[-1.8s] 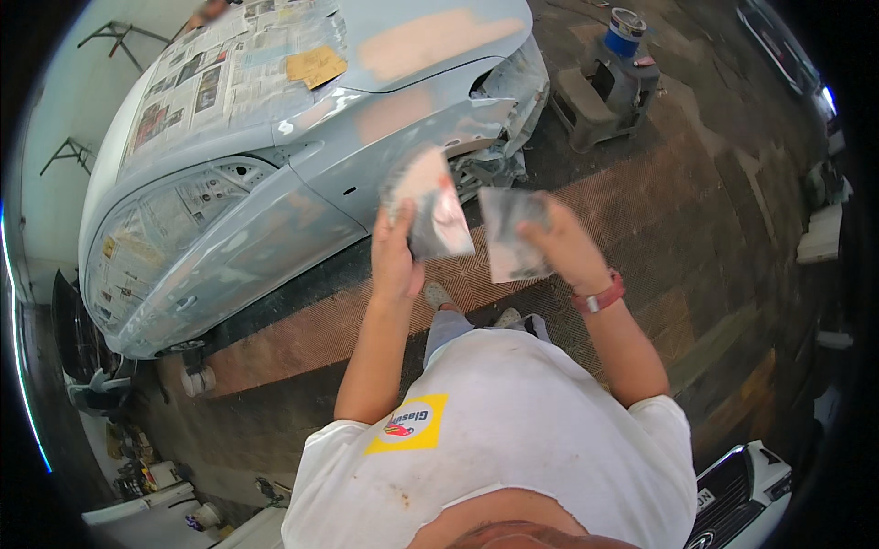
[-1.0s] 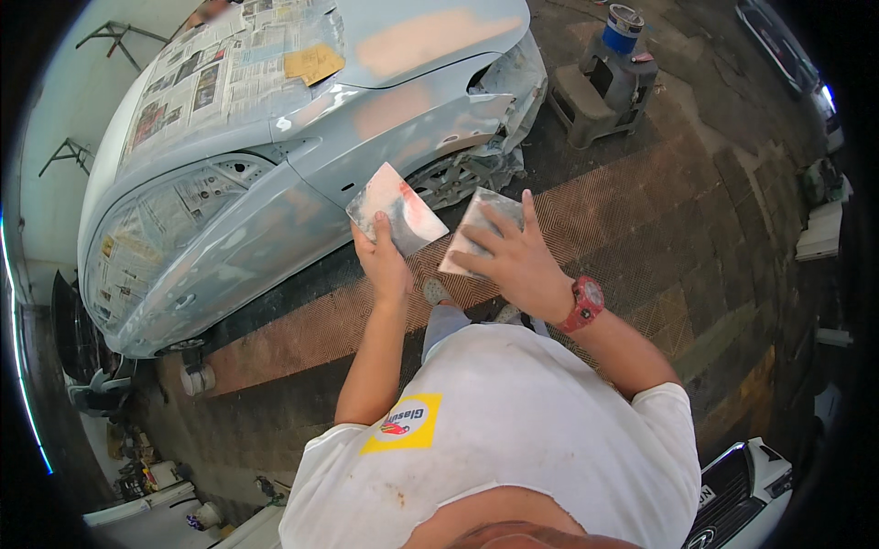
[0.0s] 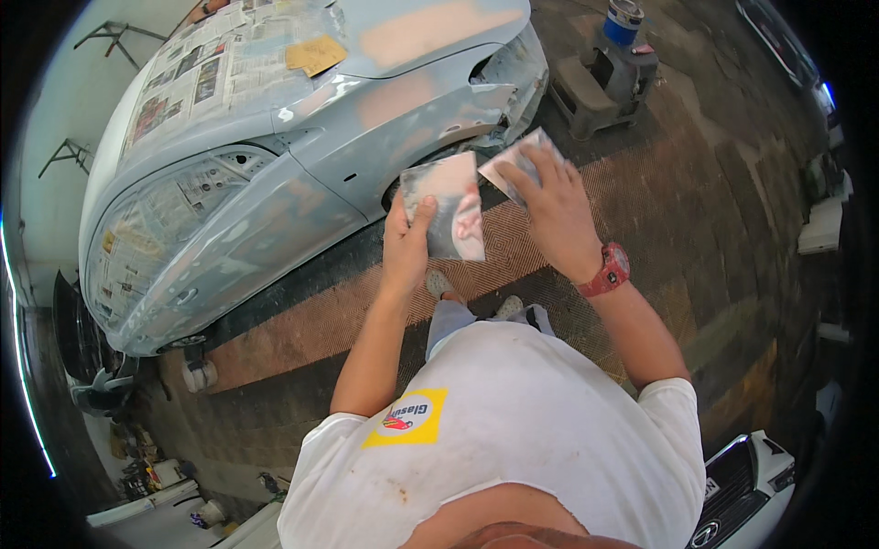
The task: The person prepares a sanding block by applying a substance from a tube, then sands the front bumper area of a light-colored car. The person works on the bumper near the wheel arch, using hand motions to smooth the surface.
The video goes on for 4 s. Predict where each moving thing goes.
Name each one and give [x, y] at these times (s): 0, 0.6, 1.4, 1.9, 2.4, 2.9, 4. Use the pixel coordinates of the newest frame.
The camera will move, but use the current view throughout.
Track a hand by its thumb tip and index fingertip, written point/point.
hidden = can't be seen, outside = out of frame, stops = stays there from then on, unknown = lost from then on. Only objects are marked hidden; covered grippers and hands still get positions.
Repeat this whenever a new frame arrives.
metal putty spreader with pink filler: [445, 206] [437, 197] [464, 251] [429, 200] [434, 203] [416, 191] [414, 189]
metal putty spreader with pink edge: [523, 169] [485, 207] [536, 224] [492, 226] [509, 180] [491, 209] [484, 210]
left hand: [426, 194]/[427, 177] [418, 191]/[419, 174] [450, 229]/[459, 215] [419, 199]/[413, 183] [418, 193]/[419, 177] [401, 190]/[402, 175] [393, 182]/[395, 167]
right hand: [532, 201]/[502, 170] [499, 236]/[471, 208] [546, 211]/[534, 191] [495, 256]/[464, 241] [524, 202]/[492, 171] [503, 237]/[473, 206] [495, 219]/[486, 173]

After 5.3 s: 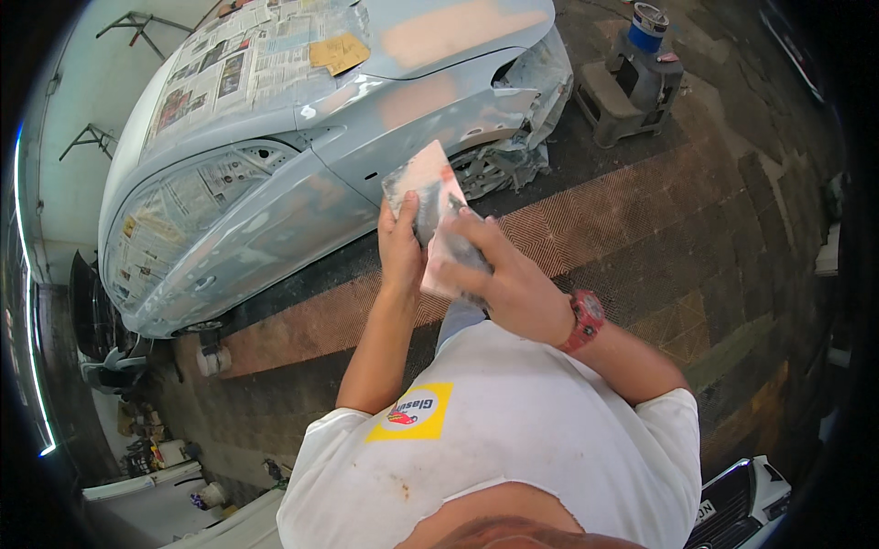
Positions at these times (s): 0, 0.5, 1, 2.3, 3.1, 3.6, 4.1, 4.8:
metal putty spreader with pink filler: [424, 191] [427, 195] [441, 188] [487, 235] [378, 162] [329, 136] [336, 102] [405, 80]
metal putty spreader with pink edge: [459, 254] [494, 221] [496, 220] [548, 243] [394, 182] [340, 124] [361, 108] [431, 66]
left hand: [412, 192]/[412, 175] [409, 190]/[409, 174] [432, 195]/[424, 175] [467, 213]/[482, 195] [363, 160]/[369, 152] [317, 134]/[323, 126] [330, 104]/[338, 98] [383, 74]/[389, 71]
right hand: [478, 282]/[440, 272] [501, 231]/[497, 186] [507, 253]/[470, 233] [555, 230]/[550, 206] [419, 201]/[383, 182] [351, 143]/[329, 125] [373, 125]/[345, 116] [433, 84]/[420, 58]

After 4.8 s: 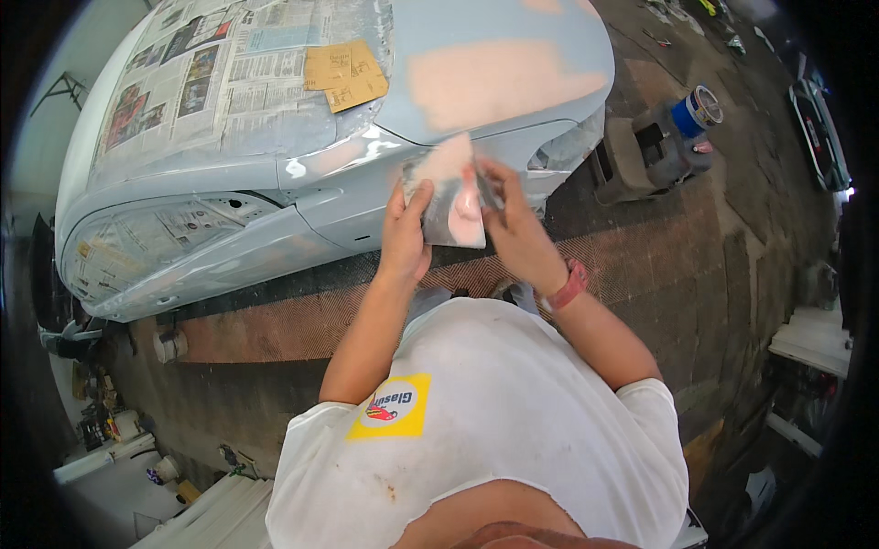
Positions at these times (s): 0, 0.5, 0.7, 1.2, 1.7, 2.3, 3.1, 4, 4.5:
metal putty spreader with pink filler: [446, 192] [459, 211] [408, 193] [361, 223] [296, 206] [331, 249] [316, 225] [287, 215] [314, 220]
metal putty spreader with pink edge: [489, 189] [523, 179] [459, 223] [420, 225] [347, 285] [364, 213] [352, 207] [301, 262] [361, 225]
left hand: [420, 179]/[425, 162] [435, 190]/[436, 174] [398, 194]/[396, 176] [344, 218]/[355, 199] [274, 210]/[279, 190] [309, 235]/[323, 211] [299, 220]/[306, 203] [276, 216]/[282, 199] [298, 216]/[303, 200]
right hand: [484, 218]/[478, 171] [542, 202]/[517, 163] [473, 256]/[432, 238] [436, 258]/[412, 218] [347, 293]/[346, 262] [372, 242]/[352, 207] [373, 238]/[335, 211] [317, 289]/[284, 279] [372, 251]/[337, 225]

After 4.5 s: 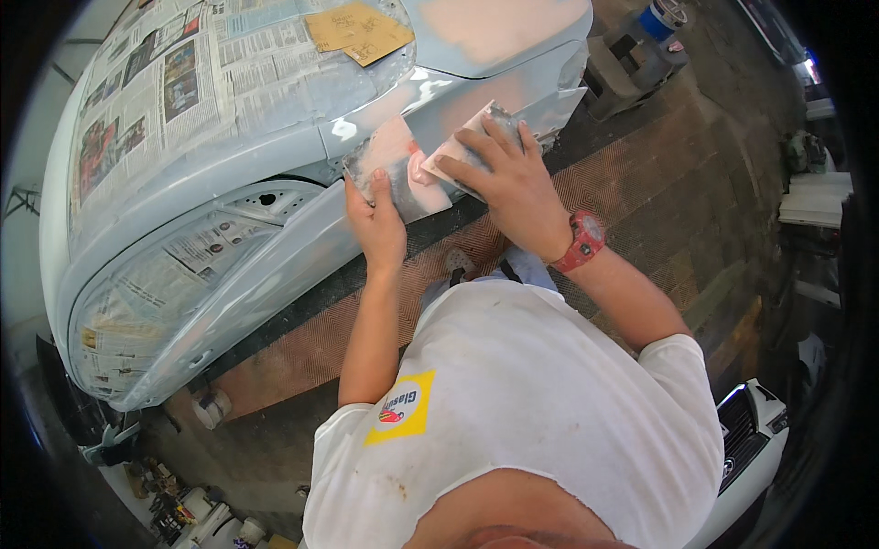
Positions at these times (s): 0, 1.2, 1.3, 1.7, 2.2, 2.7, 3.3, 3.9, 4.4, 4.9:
metal putty spreader with pink filler: [396, 172] [367, 262] [370, 263] [374, 250] [370, 251] [371, 248] [372, 241] [372, 246] [381, 237] [380, 244]
metal putty spreader with pink edge: [474, 151] [466, 135] [468, 134] [469, 125] [463, 125] [471, 116] [478, 151] [485, 104] [495, 119] [476, 129]
left hand: [377, 172]/[371, 156] [349, 259]/[341, 252] [351, 259]/[344, 252] [359, 244]/[351, 237] [355, 246]/[348, 240] [355, 243]/[349, 237] [355, 235]/[348, 229] [357, 239]/[351, 234] [365, 231]/[358, 226] [363, 236]/[358, 233]
right hand: [491, 178]/[446, 158] [450, 155]/[443, 132] [452, 155]/[445, 131] [454, 148]/[446, 126] [448, 149]/[440, 127] [454, 137]/[451, 112] [468, 172]/[457, 151] [471, 126]/[464, 102] [481, 141]/[475, 116] [465, 154]/[456, 130]

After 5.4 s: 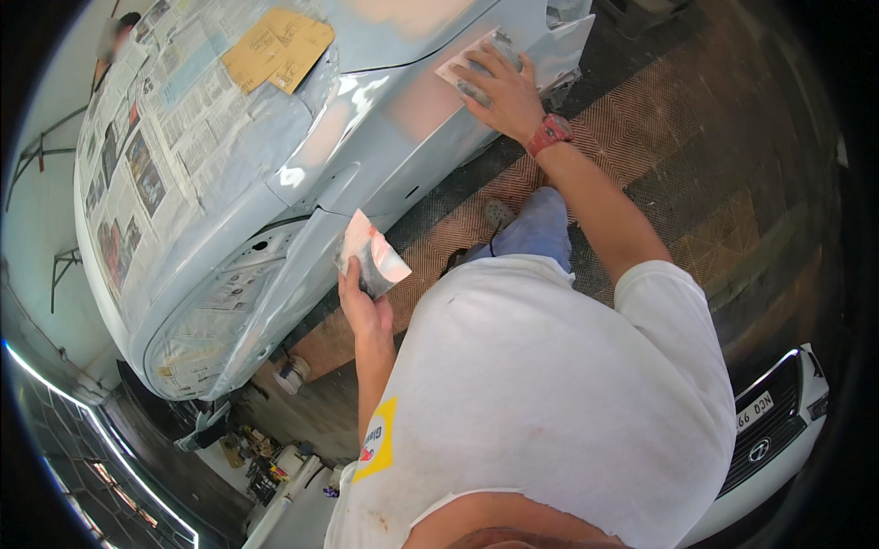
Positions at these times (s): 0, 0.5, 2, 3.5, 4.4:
metal putty spreader with pink filler: [371, 255] [372, 253] [385, 249] [384, 248] [366, 223]
metal putty spreader with pink edge: [479, 66] [488, 105] [495, 78] [520, 86] [404, 298]
left hand: [349, 260]/[350, 246] [350, 257]/[352, 246] [363, 249]/[365, 238] [362, 251]/[361, 240] [354, 237]/[363, 214]
right hand: [469, 97]/[456, 70] [479, 130]/[462, 106] [491, 106]/[475, 80] [514, 111]/[502, 87] [429, 307]/[382, 314]

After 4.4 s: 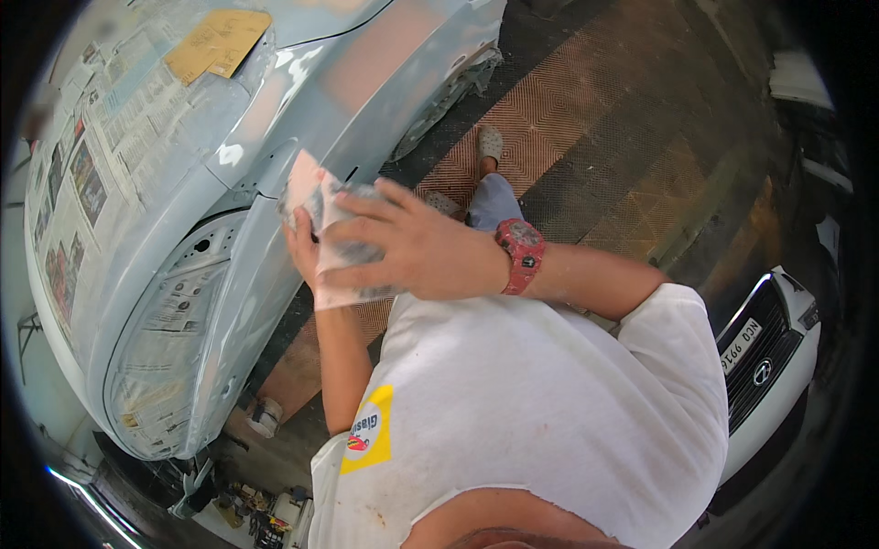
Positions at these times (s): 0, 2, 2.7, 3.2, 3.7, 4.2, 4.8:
metal putty spreader with pink filler: [308, 195] hidden [478, 120] [460, 172] [529, 251] [484, 201] [452, 169]
metal putty spreader with pink edge: [357, 247] hidden [592, 143] [561, 161] [529, 88] [494, 64] [488, 52]
left hand: [297, 208]/[304, 188] outside [454, 119]/[453, 105] [447, 175]/[441, 166] [520, 244]/[521, 244] [473, 193]/[477, 190] [444, 165]/[439, 160]
right hand: [386, 256]/[335, 266] [648, 130]/[649, 95] [603, 157]/[579, 131] [577, 178]/[543, 168] [552, 73]/[524, 75] [481, 82]/[482, 59] [474, 70]/[476, 50]

